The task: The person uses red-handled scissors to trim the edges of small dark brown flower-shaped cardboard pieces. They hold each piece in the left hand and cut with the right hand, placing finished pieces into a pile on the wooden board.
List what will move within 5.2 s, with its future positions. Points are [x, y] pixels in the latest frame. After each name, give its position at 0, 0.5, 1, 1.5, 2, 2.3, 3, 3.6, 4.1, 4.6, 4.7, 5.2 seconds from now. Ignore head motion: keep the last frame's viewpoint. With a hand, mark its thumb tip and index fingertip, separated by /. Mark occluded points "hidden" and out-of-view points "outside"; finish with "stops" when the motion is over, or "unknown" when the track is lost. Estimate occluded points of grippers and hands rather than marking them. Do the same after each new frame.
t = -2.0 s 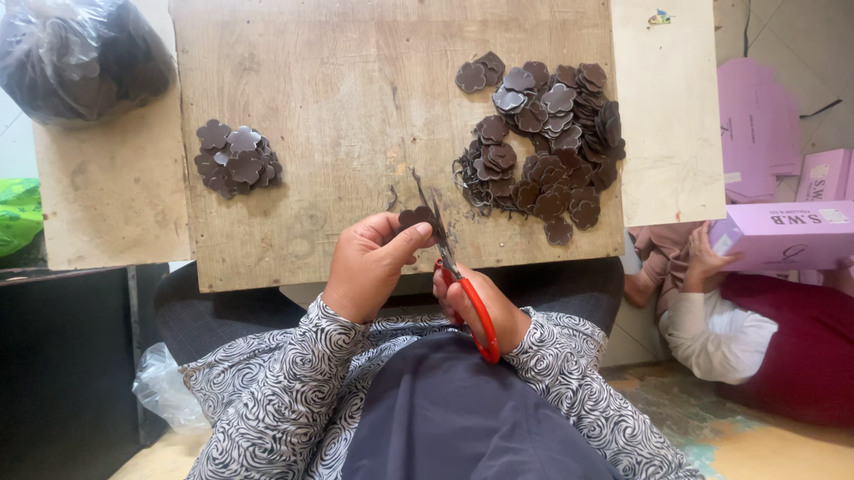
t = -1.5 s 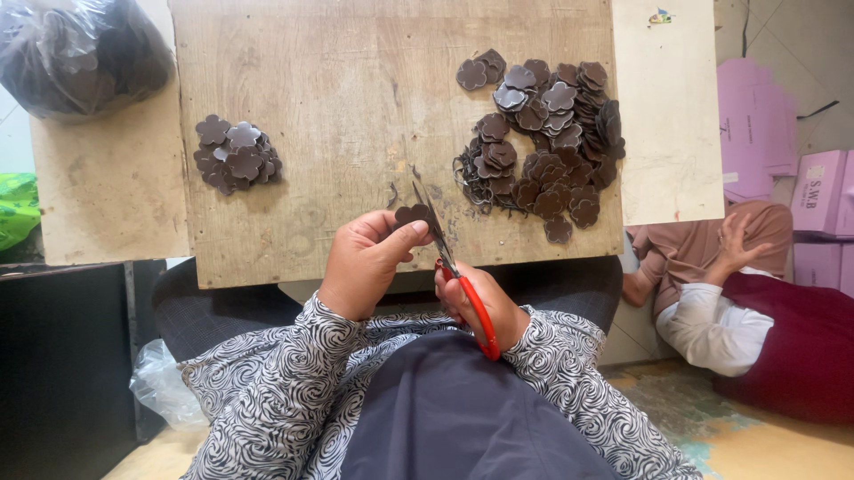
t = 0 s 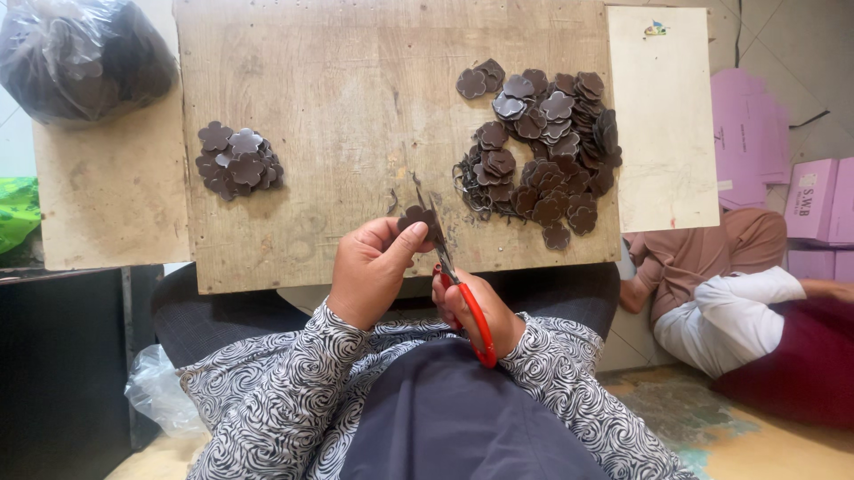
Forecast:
dark brown cardboard flower: [418, 223] [414, 222] [417, 225] [416, 228] [415, 229] [418, 233] [415, 233] [419, 241] [425, 243] [428, 245] [424, 247] [436, 252]
left hand: [420, 229]/[425, 234] [414, 229]/[417, 234] [420, 242]/[419, 253] [418, 243]/[415, 257] [414, 242]/[420, 249] [417, 249]/[412, 256] [412, 247]/[415, 251] [419, 246]/[418, 243] [424, 247]/[425, 246] stops
right hand: [454, 290]/[442, 302] [450, 291]/[442, 306] [452, 297]/[439, 305] [454, 298]/[443, 308] [449, 296]/[442, 309] [451, 305]/[436, 306] [451, 298]/[440, 310] [452, 310]/[427, 306] [461, 313]/[426, 307] [463, 307]/[429, 308] [462, 304]/[432, 304] [463, 312]/[430, 307]

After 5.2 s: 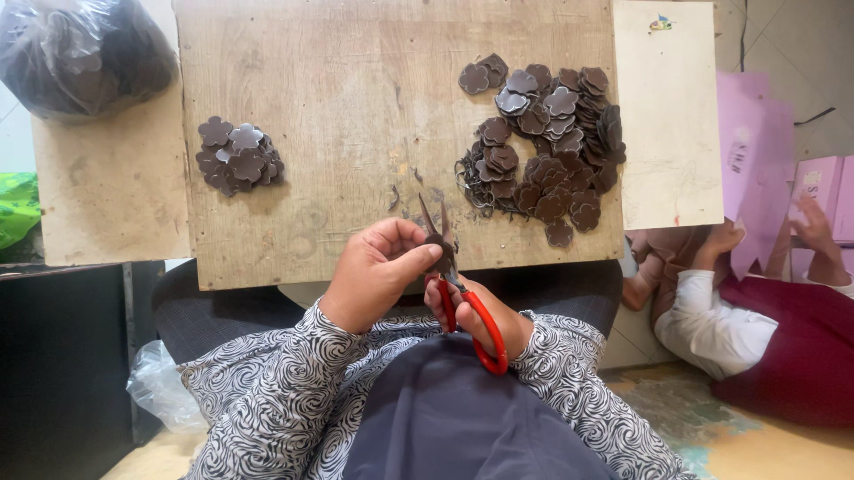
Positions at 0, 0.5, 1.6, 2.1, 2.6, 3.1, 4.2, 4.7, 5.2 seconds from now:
red-handled scissors: [456, 284] [456, 282] [452, 282] [450, 281] [450, 281] [489, 243] [586, 263] [574, 265] [573, 267]
dark brown cardboard flower: [438, 251] [431, 249] [420, 245] [419, 244] [416, 244] [403, 233] hidden hidden hidden
left hand: [431, 250]/[429, 246] [425, 246]/[422, 243] [414, 235]/[415, 238] [414, 234]/[417, 238] [412, 235]/[414, 237] [401, 240]/[414, 225] [466, 242]/[418, 169] [511, 172]/[498, 142] [499, 171]/[489, 161]
right hand: [465, 311]/[432, 306] [464, 299]/[445, 310] [455, 299]/[443, 309] [453, 292]/[446, 309] [452, 294]/[444, 308] [493, 255]/[472, 274] [567, 258]/[554, 267] [560, 258]/[544, 272] [559, 256]/[543, 268]

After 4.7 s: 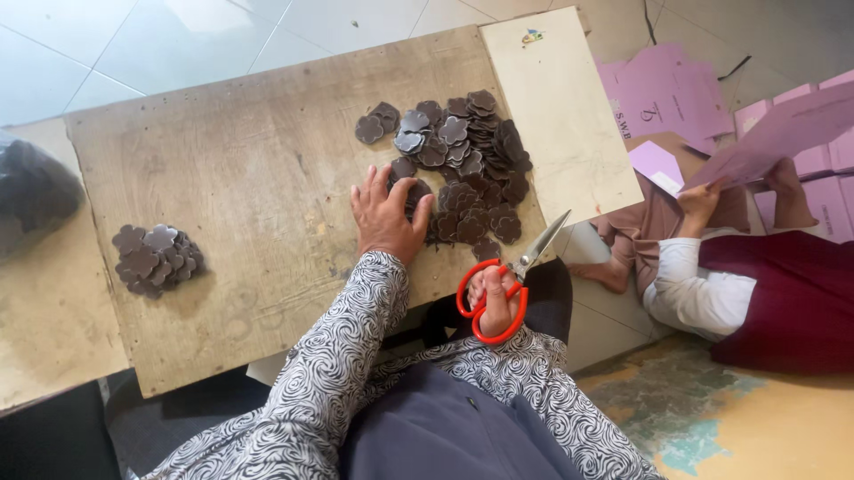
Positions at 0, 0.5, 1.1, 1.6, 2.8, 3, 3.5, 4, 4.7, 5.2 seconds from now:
red-handled scissors: [514, 273] [512, 276] [514, 274] [513, 275] [513, 271] [511, 271] [513, 271] [514, 270] [438, 229] [451, 229]
dark brown cardboard flower: hidden hidden hidden hidden [303, 251] [322, 255] [333, 258] [345, 261] [327, 183] [341, 245]
left hand: [430, 202]/[411, 178] [417, 205]/[406, 197] [415, 207]/[401, 184] [412, 209]/[396, 181] [316, 263]/[287, 242] [327, 258]/[313, 236] [399, 286]/[353, 239] [358, 269]/[327, 235] [309, 197]/[297, 178] [336, 268]/[333, 246]
right hand: [498, 270]/[489, 287] [496, 269]/[486, 283] [496, 271]/[485, 283] [492, 272]/[481, 284] [495, 265]/[487, 278] [494, 265]/[485, 278] [492, 267]/[485, 277] [491, 267]/[485, 279] [390, 258]/[396, 266] [379, 263]/[398, 254]

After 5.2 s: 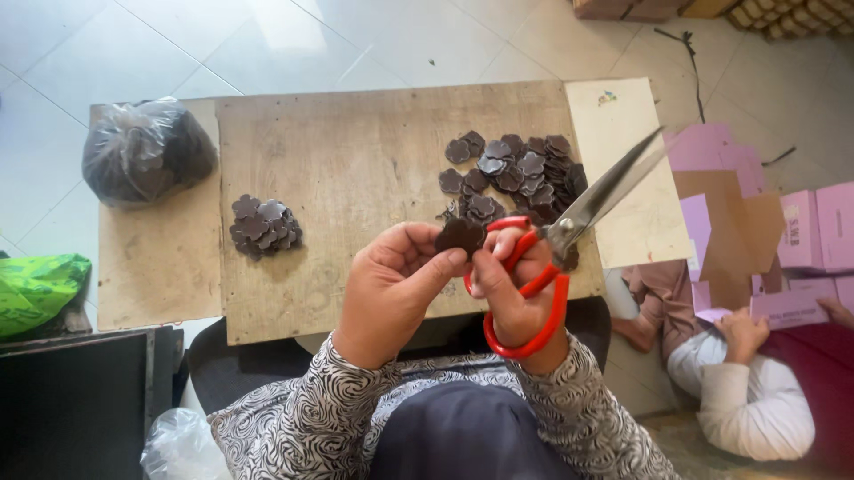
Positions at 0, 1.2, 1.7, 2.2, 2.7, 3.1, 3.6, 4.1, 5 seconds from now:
red-handled scissors: [550, 243] [466, 298] [468, 299] [467, 301] [461, 302] stops
dark brown cardboard flower: [459, 239] [443, 240] [446, 241] [438, 242] [430, 242] [430, 241] [434, 244] [439, 249] [427, 245]
left hand: [453, 256]/[451, 238] [444, 249]/[430, 256] [447, 251]/[433, 258] [438, 249]/[426, 254] [429, 249]/[422, 248] [426, 249]/[421, 249] [431, 255]/[423, 256] [437, 259]/[427, 259] [425, 254]/[414, 246]
right hand: [481, 260]/[500, 256] [467, 323]/[435, 310] [473, 318]/[442, 319] [469, 317]/[447, 327] [464, 320]/[446, 329] [463, 321]/[447, 331] [464, 324]/[440, 327] [470, 327]/[444, 327] [465, 329]/[448, 332]

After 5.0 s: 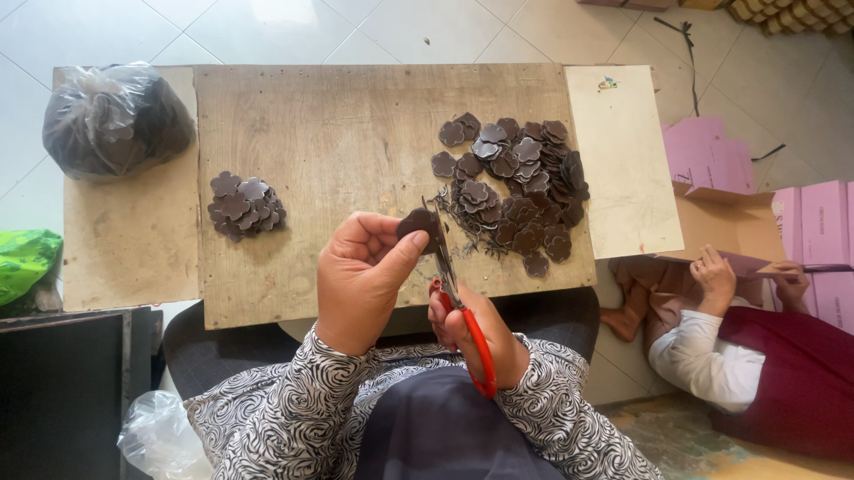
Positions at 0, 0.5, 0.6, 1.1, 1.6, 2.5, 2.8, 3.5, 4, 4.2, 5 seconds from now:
dark brown cardboard flower: [419, 229] [417, 231] [416, 231] [417, 238] [417, 236] [422, 243] [421, 241] [423, 248] [426, 254] [427, 255] [433, 261]
left hand: [416, 239]/[405, 230] [413, 238]/[397, 214] [412, 238]/[394, 210] [418, 247]/[391, 217] [417, 243]/[389, 217] [422, 251]/[398, 219] [420, 250]/[396, 219] [421, 253]/[416, 249] [425, 257]/[426, 253] [426, 256]/[427, 252] [430, 262]/[432, 261]
right hand: [456, 318]/[438, 320] [452, 316]/[439, 324] [451, 316]/[438, 324] [451, 323]/[435, 320] [453, 317]/[439, 323] [450, 324]/[426, 316] [453, 321]/[433, 321] [457, 328]/[428, 321] [463, 333]/[419, 306] [466, 330]/[434, 323] [466, 326]/[424, 315]

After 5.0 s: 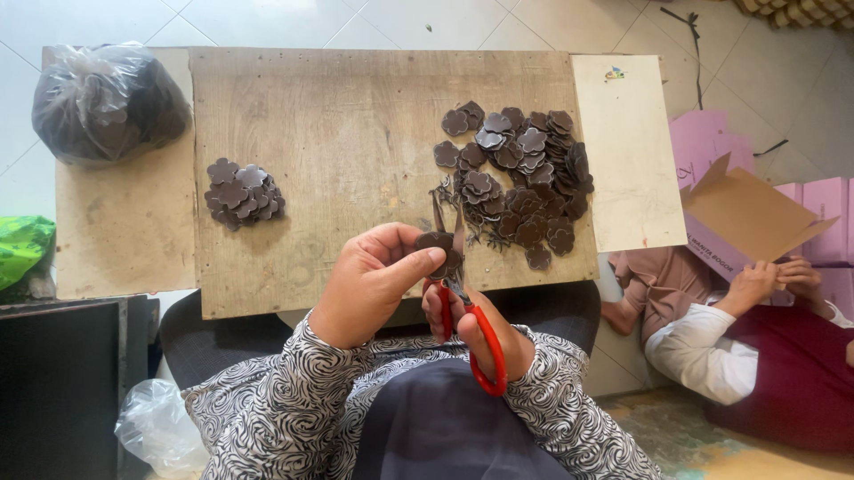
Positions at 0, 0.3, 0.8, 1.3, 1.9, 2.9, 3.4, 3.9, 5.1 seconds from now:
dark brown cardboard flower: [436, 252] [445, 252] [441, 247] [450, 241] [456, 242] [436, 240] [425, 237] [417, 232] [410, 230]
left hand: [433, 253]/[435, 252] [438, 252]/[439, 253] [436, 248]/[434, 252] [448, 245]/[445, 250] [454, 246]/[449, 250] [431, 239]/[437, 234] [421, 234]/[425, 233] [415, 229]/[419, 229] [411, 228]/[416, 220]
right hand: [471, 319]/[425, 307] [478, 319]/[426, 303] [473, 311]/[434, 314] [457, 299]/[436, 296] [467, 302]/[440, 298] [461, 301]/[444, 313] [457, 301]/[444, 316] [450, 300]/[442, 317] [449, 300]/[441, 319]

